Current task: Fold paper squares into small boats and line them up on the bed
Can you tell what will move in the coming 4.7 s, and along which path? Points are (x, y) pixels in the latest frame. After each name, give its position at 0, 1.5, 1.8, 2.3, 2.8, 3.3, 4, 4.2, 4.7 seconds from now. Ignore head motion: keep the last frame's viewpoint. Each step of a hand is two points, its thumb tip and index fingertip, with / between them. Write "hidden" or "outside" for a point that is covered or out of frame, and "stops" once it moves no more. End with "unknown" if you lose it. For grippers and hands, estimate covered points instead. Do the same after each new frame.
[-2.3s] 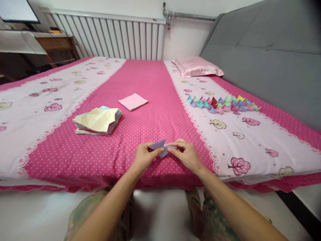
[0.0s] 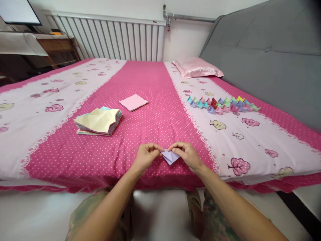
purple origami paper: (170, 156) (170, 150) (167, 147) (166, 150) (171, 156) (172, 153) (164, 150) (161, 148) (167, 154)
left hand: (162, 151)/(164, 151) (170, 155)/(169, 155) (165, 149)/(164, 148) (163, 147)/(163, 146) (168, 150)/(167, 148) (176, 159)/(172, 145) (164, 152)/(164, 141) (161, 148)/(163, 140) (168, 149)/(168, 142)
right hand: (171, 149)/(168, 151) (169, 149)/(170, 149) (167, 154)/(167, 147) (170, 151)/(167, 145) (166, 153)/(165, 143) (173, 150)/(166, 146) (172, 154)/(161, 146) (168, 157)/(159, 146) (170, 148)/(170, 144)

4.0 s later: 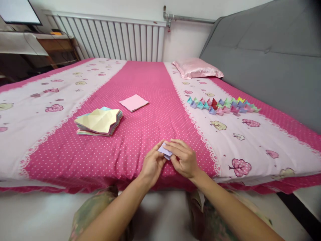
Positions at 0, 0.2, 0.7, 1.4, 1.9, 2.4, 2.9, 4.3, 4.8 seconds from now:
purple origami paper: (166, 151) (163, 149) (168, 155) (172, 155) (172, 154) (167, 148) (171, 153) (165, 152) (165, 152)
left hand: (165, 153)/(166, 141) (163, 148)/(164, 141) (169, 150)/(169, 143) (179, 161)/(177, 159) (179, 160)/(177, 157) (174, 155)/(173, 152) (178, 159)/(177, 159) (158, 152)/(163, 151) (161, 153)/(162, 151)
right hand: (173, 154)/(162, 146) (170, 157)/(160, 146) (171, 148)/(171, 145) (174, 145)/(176, 151) (173, 145)/(175, 150) (170, 149)/(168, 150) (172, 146)/(170, 152) (171, 155)/(167, 151) (170, 154)/(167, 151)

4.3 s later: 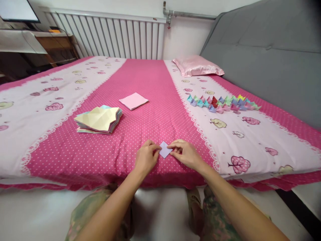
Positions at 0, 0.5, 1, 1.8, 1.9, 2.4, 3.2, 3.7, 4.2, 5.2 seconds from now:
left hand: (157, 150)/(162, 149) (160, 150)/(161, 148) (159, 145)/(157, 151) (161, 148)/(162, 146) (160, 148)/(162, 146) (154, 150)/(162, 145) (160, 148)/(163, 144) (164, 148)/(161, 144) stops
right hand: (170, 152)/(166, 148) (169, 151)/(166, 149) (168, 146)/(170, 150) (165, 148)/(163, 144) (165, 148)/(163, 144) (174, 148)/(163, 144) (170, 146)/(165, 144) (167, 148)/(168, 145) (171, 148)/(167, 147) (166, 149)/(165, 148)

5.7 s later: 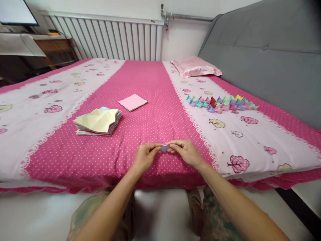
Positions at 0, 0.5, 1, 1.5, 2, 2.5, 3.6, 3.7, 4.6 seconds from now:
left hand: (161, 147)/(165, 146) (165, 149)/(165, 147) (170, 153)/(169, 145) (171, 153)/(170, 147) (171, 153)/(170, 145) (174, 154)/(169, 144) (167, 150)/(167, 144) (170, 153)/(168, 144) (173, 156)/(169, 159)
right hand: (170, 145)/(165, 144) (170, 144)/(169, 139) (168, 148)/(166, 139) (168, 149)/(165, 140) (169, 149)/(164, 138) (171, 151)/(168, 136) (170, 147)/(162, 146) (167, 149)/(163, 147) (170, 146)/(171, 150)

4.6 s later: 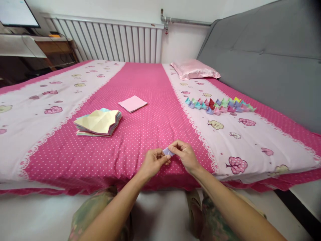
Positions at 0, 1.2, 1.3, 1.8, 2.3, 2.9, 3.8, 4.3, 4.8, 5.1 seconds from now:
left hand: (173, 156)/(169, 160) (165, 151)/(165, 144) (165, 151)/(167, 146) (166, 151)/(168, 148) (166, 151)/(169, 150) (160, 152)/(165, 150) (164, 156)/(166, 152) (165, 155)/(166, 153) (164, 153)/(166, 153) (163, 152)/(166, 153)
right hand: (169, 147)/(170, 151) (166, 150)/(164, 149) (166, 151)/(164, 150) (168, 150)/(165, 149) (168, 149)/(166, 150) (172, 149)/(168, 148) (172, 158)/(166, 155) (175, 156)/(168, 155) (174, 155)/(170, 152) (171, 151)/(171, 155)

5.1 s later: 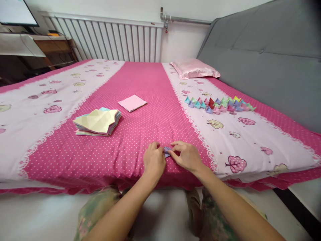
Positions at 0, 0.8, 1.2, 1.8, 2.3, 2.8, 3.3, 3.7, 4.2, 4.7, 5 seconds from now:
purple origami paper: (167, 152) (166, 152) (166, 153) (165, 152) (165, 154) (164, 152) (165, 152) (166, 152) (167, 152) (169, 143) (193, 122)
left hand: (163, 151)/(165, 152) (162, 151)/(164, 152) (162, 152)/(165, 154) (161, 153)/(163, 153) (162, 151)/(163, 152) (160, 153)/(161, 153) (162, 151)/(163, 153) (163, 152)/(165, 150) (149, 146)/(153, 140) (147, 141)/(148, 138) (157, 142)/(154, 135)
right hand: (170, 151)/(170, 154) (169, 150)/(166, 151) (168, 152)/(164, 152) (168, 152)/(165, 152) (167, 151)/(164, 150) (166, 150)/(164, 152) (169, 150)/(167, 151) (168, 151)/(166, 150) (174, 157)/(168, 146) (176, 146)/(173, 147) (202, 127)/(196, 127)

